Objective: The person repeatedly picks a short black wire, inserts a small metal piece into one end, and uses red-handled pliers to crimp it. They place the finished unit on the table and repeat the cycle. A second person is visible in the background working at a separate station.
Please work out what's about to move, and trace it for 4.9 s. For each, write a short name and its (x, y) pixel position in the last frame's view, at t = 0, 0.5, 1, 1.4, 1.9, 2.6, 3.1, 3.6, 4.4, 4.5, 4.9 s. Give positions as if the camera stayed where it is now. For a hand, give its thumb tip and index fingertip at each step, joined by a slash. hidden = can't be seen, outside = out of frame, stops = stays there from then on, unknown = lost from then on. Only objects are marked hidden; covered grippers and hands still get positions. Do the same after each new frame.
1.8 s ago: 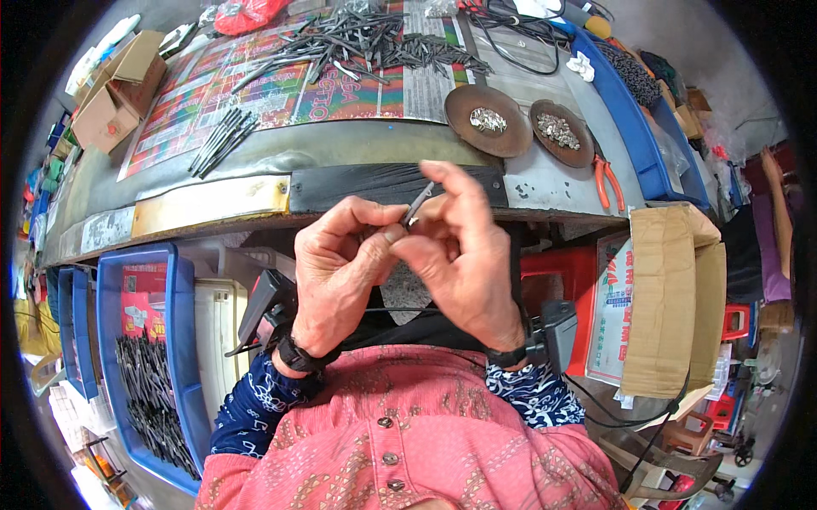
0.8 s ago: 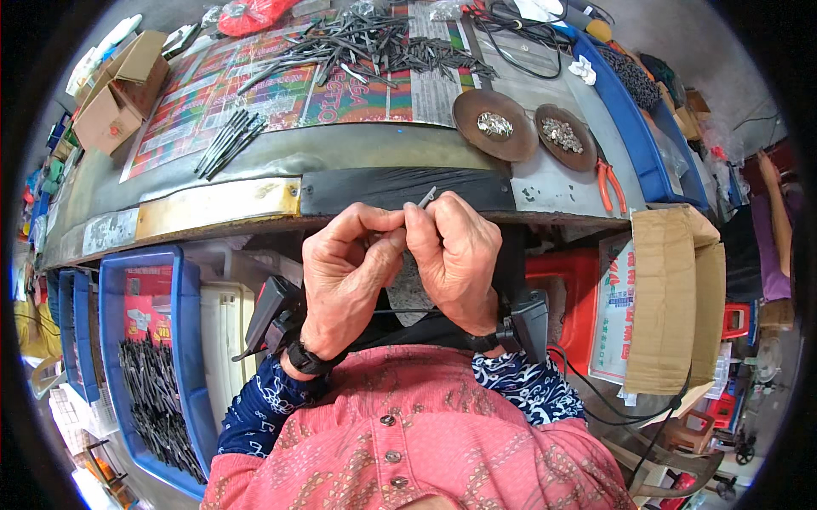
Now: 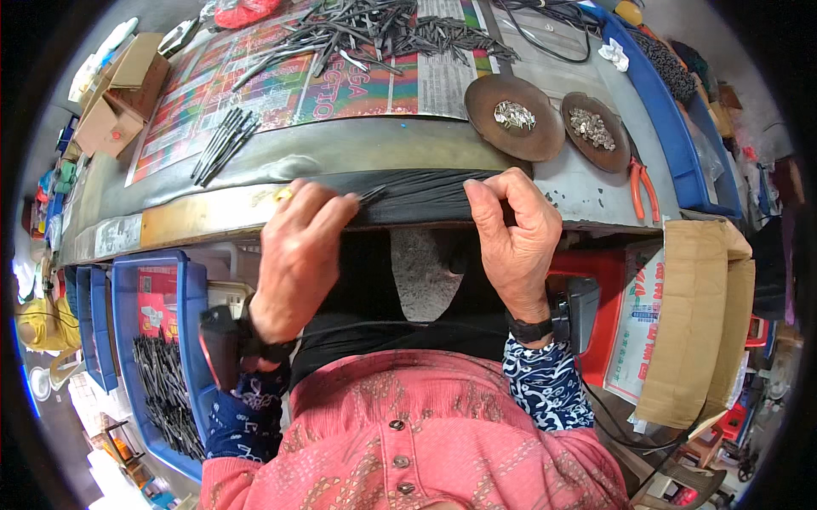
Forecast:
long black plastic stick: (364, 199) (396, 172) (222, 139) (234, 130) hidden hidden hidden hidden hidden hidden hidden
long black plastic stick: hidden hidden hidden hidden hidden (380, 69) (389, 71) (424, 119) (426, 226) stops
small silver metal piece: hidden hidden hidden hidden hidden (500, 151) (505, 152) (502, 170) (442, 214) stops
left hand: (336, 222)/(353, 204) (375, 177)/(384, 173) (219, 150)/(217, 144) (222, 143)/(223, 140) (255, 126)/(251, 123) (354, 65)/(361, 59) (381, 65)/(381, 62) (406, 130)/(413, 122) (414, 241)/(427, 220) (414, 243)/(426, 222) (418, 248)/(425, 219)
right hand: (464, 183)/(483, 197) (473, 192)/(493, 205) (500, 171)/(514, 179) (510, 148)/(525, 129) (493, 151)/(511, 126) (505, 154)/(512, 151) (509, 157)/(519, 154) (505, 173)/(521, 168) (450, 218)/(455, 203) (450, 217)/(455, 205) (446, 220)/(453, 212)

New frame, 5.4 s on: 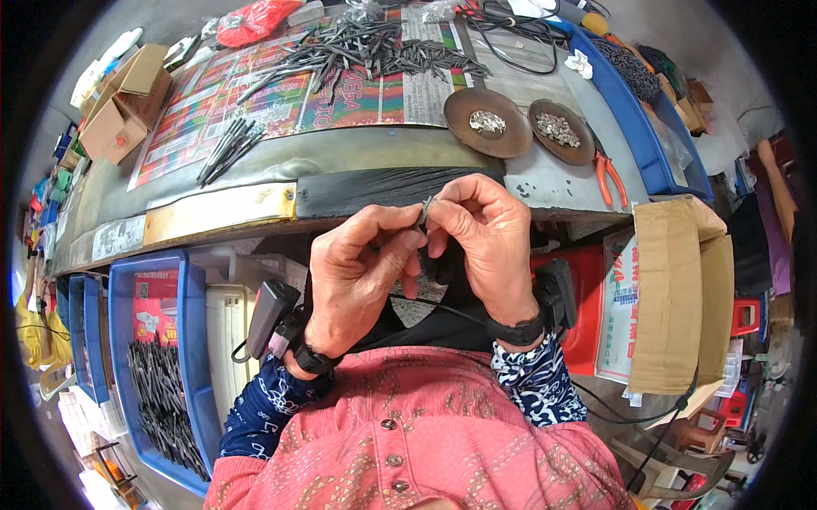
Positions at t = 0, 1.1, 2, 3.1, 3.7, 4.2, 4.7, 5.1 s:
long black plastic stick: (423, 217) (421, 202) (421, 197) (424, 222) (416, 231) (412, 222) stops
small silver metal hinge: hidden hidden (549, 150) (426, 228) (420, 235) (418, 224) stops
left hand: (415, 238)/(421, 214) (403, 221)/(418, 198) (414, 209)/(421, 194) (414, 234)/(421, 217) (403, 243)/(412, 230) (402, 236)/(410, 218) (397, 232)/(405, 214) (396, 234)/(403, 217)
right hand: (431, 202)/(432, 202) (546, 156)/(557, 148) (549, 153)/(555, 152) (430, 234)/(436, 221) (427, 234)/(452, 216) (421, 230)/(436, 214) (408, 227)/(423, 216) (411, 223)/(419, 217)

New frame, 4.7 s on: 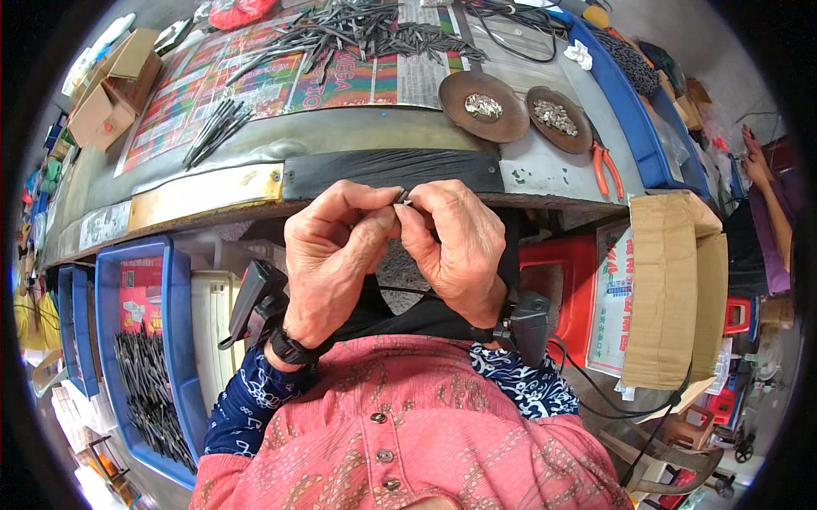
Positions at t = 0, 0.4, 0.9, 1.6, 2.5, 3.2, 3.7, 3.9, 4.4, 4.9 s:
long black plastic stick: (400, 199) (400, 199) (396, 204) (393, 205) (342, 167) (339, 174) (342, 162) (358, 167) (361, 172) (389, 186)
small silver metal hinge: (407, 201) (406, 203) (405, 208) (399, 208) (348, 166) hidden hidden hidden hidden hidden
left hand: (388, 214)/(396, 196) (386, 217)/(394, 199) (387, 217)/(392, 201) (380, 224)/(389, 205) (336, 182)/(341, 165) (328, 185)/(335, 169) (336, 171)/(335, 161) (356, 178)/(357, 165) (359, 184)/(355, 165) (373, 195)/(375, 185)
right hand: (399, 209)/(416, 199) (403, 206)/(411, 199) (415, 198)/(424, 172) (393, 190)/(415, 150) (461, 63)/(467, 60) (451, 65)/(455, 66) (398, 155)/(400, 144) (379, 194)/(386, 173) (377, 192)/(382, 183) (426, 170)/(418, 172)

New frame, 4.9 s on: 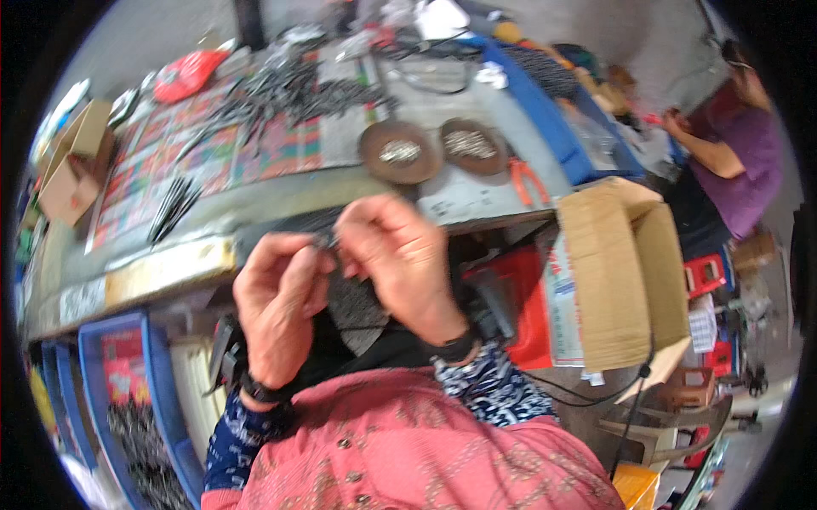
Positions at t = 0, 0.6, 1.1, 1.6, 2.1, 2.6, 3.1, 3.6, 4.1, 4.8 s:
red-handled pliers: (522, 173) (522, 173) (522, 173) (522, 173) (519, 168) (526, 172) (453, 154) (355, 198) (410, 175) (531, 168)
long black plastic stick: (319, 244) (330, 267) (332, 272) (350, 254) (326, 227) (322, 207) (332, 210) (336, 211) (337, 210) (298, 235)
short black plastic end piece: (332, 238) (341, 253) (339, 259) (360, 242) (337, 211) (327, 192) (341, 196) (345, 199) (347, 197) (311, 226)
small silver metal hinge: hidden (334, 262) (336, 267) (354, 250) (331, 228) hidden hidden hidden hidden hidden
left hand: (308, 254)/(308, 245) (329, 280)/(322, 274) (330, 283)/(325, 278) (347, 268)/(338, 265) (324, 237)/(322, 230) (321, 216)/(319, 205) (332, 223)/(325, 213) (333, 225)/(328, 216) (333, 224)/(330, 215) (287, 248)/(290, 239)
right hand: (345, 225)/(340, 228) (347, 228)/(343, 235) (336, 237)/(343, 240) (367, 226)/(364, 214) (515, 178)/(531, 164) (523, 173)/(539, 164) (448, 194)/(475, 171) (366, 221)/(371, 201) (413, 208)/(422, 196) (524, 173)/(538, 177)

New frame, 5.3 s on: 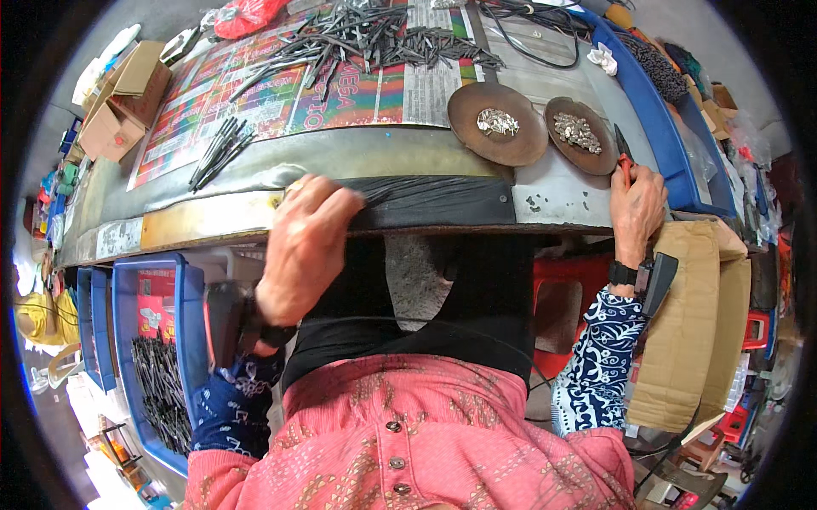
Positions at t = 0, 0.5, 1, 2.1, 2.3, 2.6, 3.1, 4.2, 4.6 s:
long black plastic stick: (363, 199) (402, 194) (411, 238) (236, 147) (235, 141) (231, 138) hidden hidden hidden
short black plastic end piece: (380, 194) (421, 183) (430, 219) hidden hidden hidden hidden hidden hidden
long black plastic stick: hidden hidden hidden hidden hidden hidden hidden (318, 140) (364, 175)
small silver metal piece: hidden hidden hidden hidden hidden hidden (489, 150) (495, 169) (458, 198)
left hand: (344, 214)/(355, 205) (389, 200)/(389, 195) (399, 254)/(404, 233) (239, 161)/(239, 154) (236, 156)/(236, 149) (231, 149)/(233, 144) (302, 91)/(303, 87) (313, 139)/(310, 131) (362, 186)/(358, 173)
right hand: (619, 169)/(632, 175) (622, 177)/(641, 173) (399, 250)/(427, 246) (501, 168)/(512, 164) (496, 162)/(506, 138) (481, 159)/(494, 129) (490, 163)/(496, 150) (501, 175)/(509, 172) (462, 207)/(473, 201)

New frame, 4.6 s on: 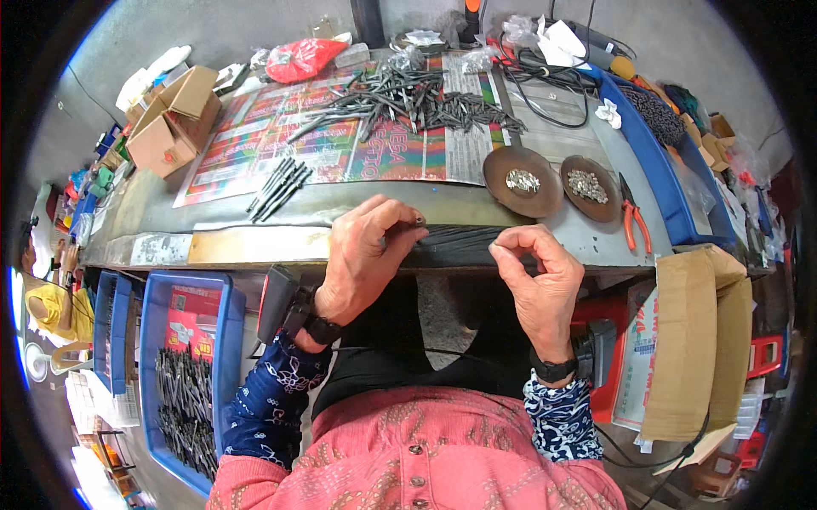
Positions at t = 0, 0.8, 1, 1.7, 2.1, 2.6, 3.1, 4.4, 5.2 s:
long black plastic stick: (416, 222) (458, 287) (456, 285) (457, 279) (461, 286) (473, 266) (453, 259) (456, 273) (451, 285)
small silver metal piece: (493, 244) (464, 271) (463, 272) (461, 270) (464, 277) hidden hidden hidden hidden
left hand: (414, 231)/(412, 219) (459, 301)/(458, 290) (462, 301)/(455, 290) (455, 299)/(453, 282) (454, 303)/(456, 284) (453, 277)/(466, 261) (440, 274)/(449, 261) (445, 272)/(451, 263) (444, 288)/(450, 279)
right hand: (496, 251)/(504, 245) (470, 272)/(476, 267) (470, 274)/(476, 268) (465, 274)/(473, 268) (466, 279)/(466, 267) (482, 268)/(481, 258) (573, 204)/(582, 190) (472, 283)/(481, 269) (460, 291)/(472, 276)

